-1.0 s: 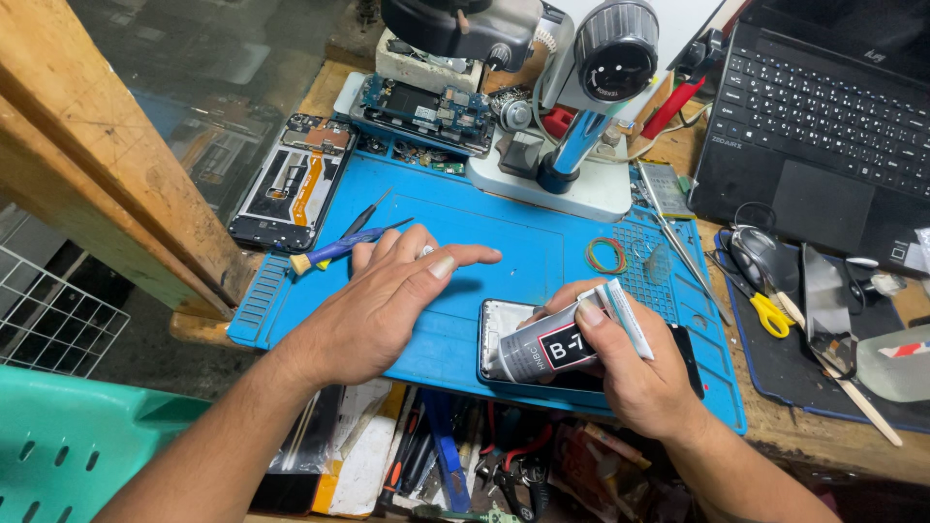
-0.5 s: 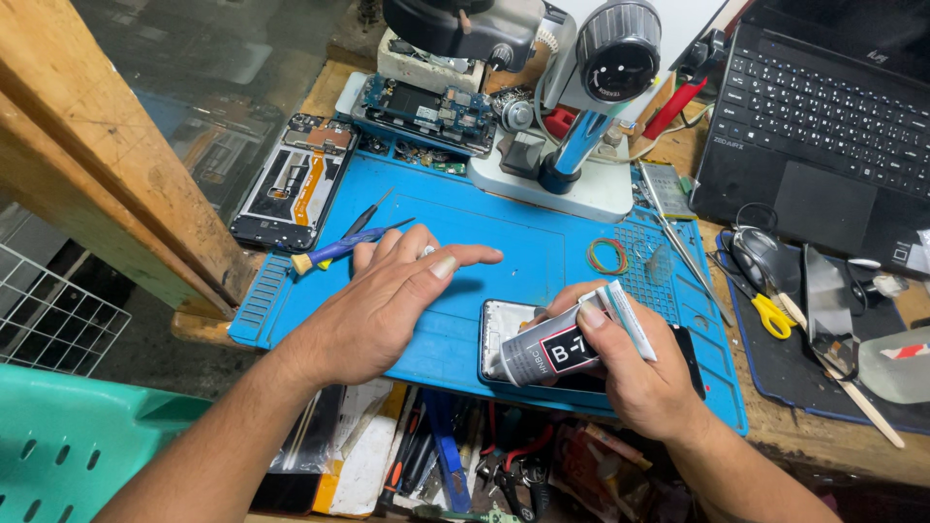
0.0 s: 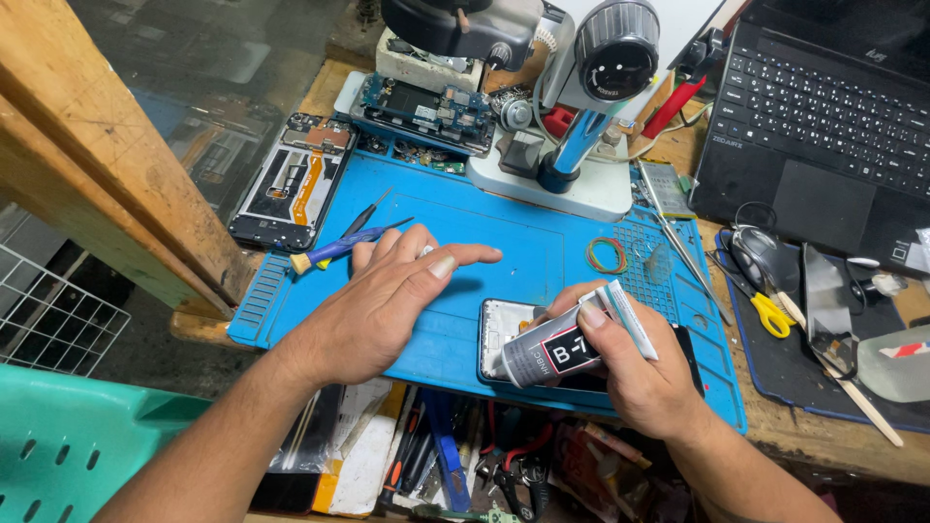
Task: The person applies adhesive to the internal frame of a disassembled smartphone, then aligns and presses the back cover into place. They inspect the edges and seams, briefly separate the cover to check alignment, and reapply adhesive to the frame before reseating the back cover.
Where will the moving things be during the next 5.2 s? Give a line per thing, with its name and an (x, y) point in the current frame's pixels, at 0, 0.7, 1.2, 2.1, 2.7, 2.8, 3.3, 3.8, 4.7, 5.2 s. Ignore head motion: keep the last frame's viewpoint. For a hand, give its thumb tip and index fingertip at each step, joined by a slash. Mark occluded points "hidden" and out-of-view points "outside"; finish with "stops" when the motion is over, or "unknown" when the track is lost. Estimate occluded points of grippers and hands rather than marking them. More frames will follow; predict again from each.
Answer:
B-7000 glue tube: (570, 346) (575, 346) (580, 345) outside outside outside (910, 421) outside (591, 302) (584, 302)
black phone screen panel: (639, 362) (639, 362) (639, 362) (639, 362) (667, 380) (672, 381) (682, 382) (716, 340) (532, 265) (507, 258)
small white glue cap: (426, 251) (425, 252) (425, 252) (445, 262) hidden hidden hidden (670, 287) (454, 294) (439, 286)
left hand: (440, 262)/(492, 257) (439, 262)/(492, 257) (438, 260)/(492, 252) (478, 277)/(466, 285) (631, 419)/(641, 343) (640, 424)/(651, 343) (683, 430)/(686, 350) (714, 407)/(671, 308) (551, 353)/(476, 297) (530, 333)/(461, 288)
right hand: (594, 310)/(556, 312) (598, 307)/(560, 312) (600, 307)/(563, 313) outside outside outside outside/(921, 391) outside/(929, 356) (609, 288)/(570, 274) (599, 288)/(562, 276)

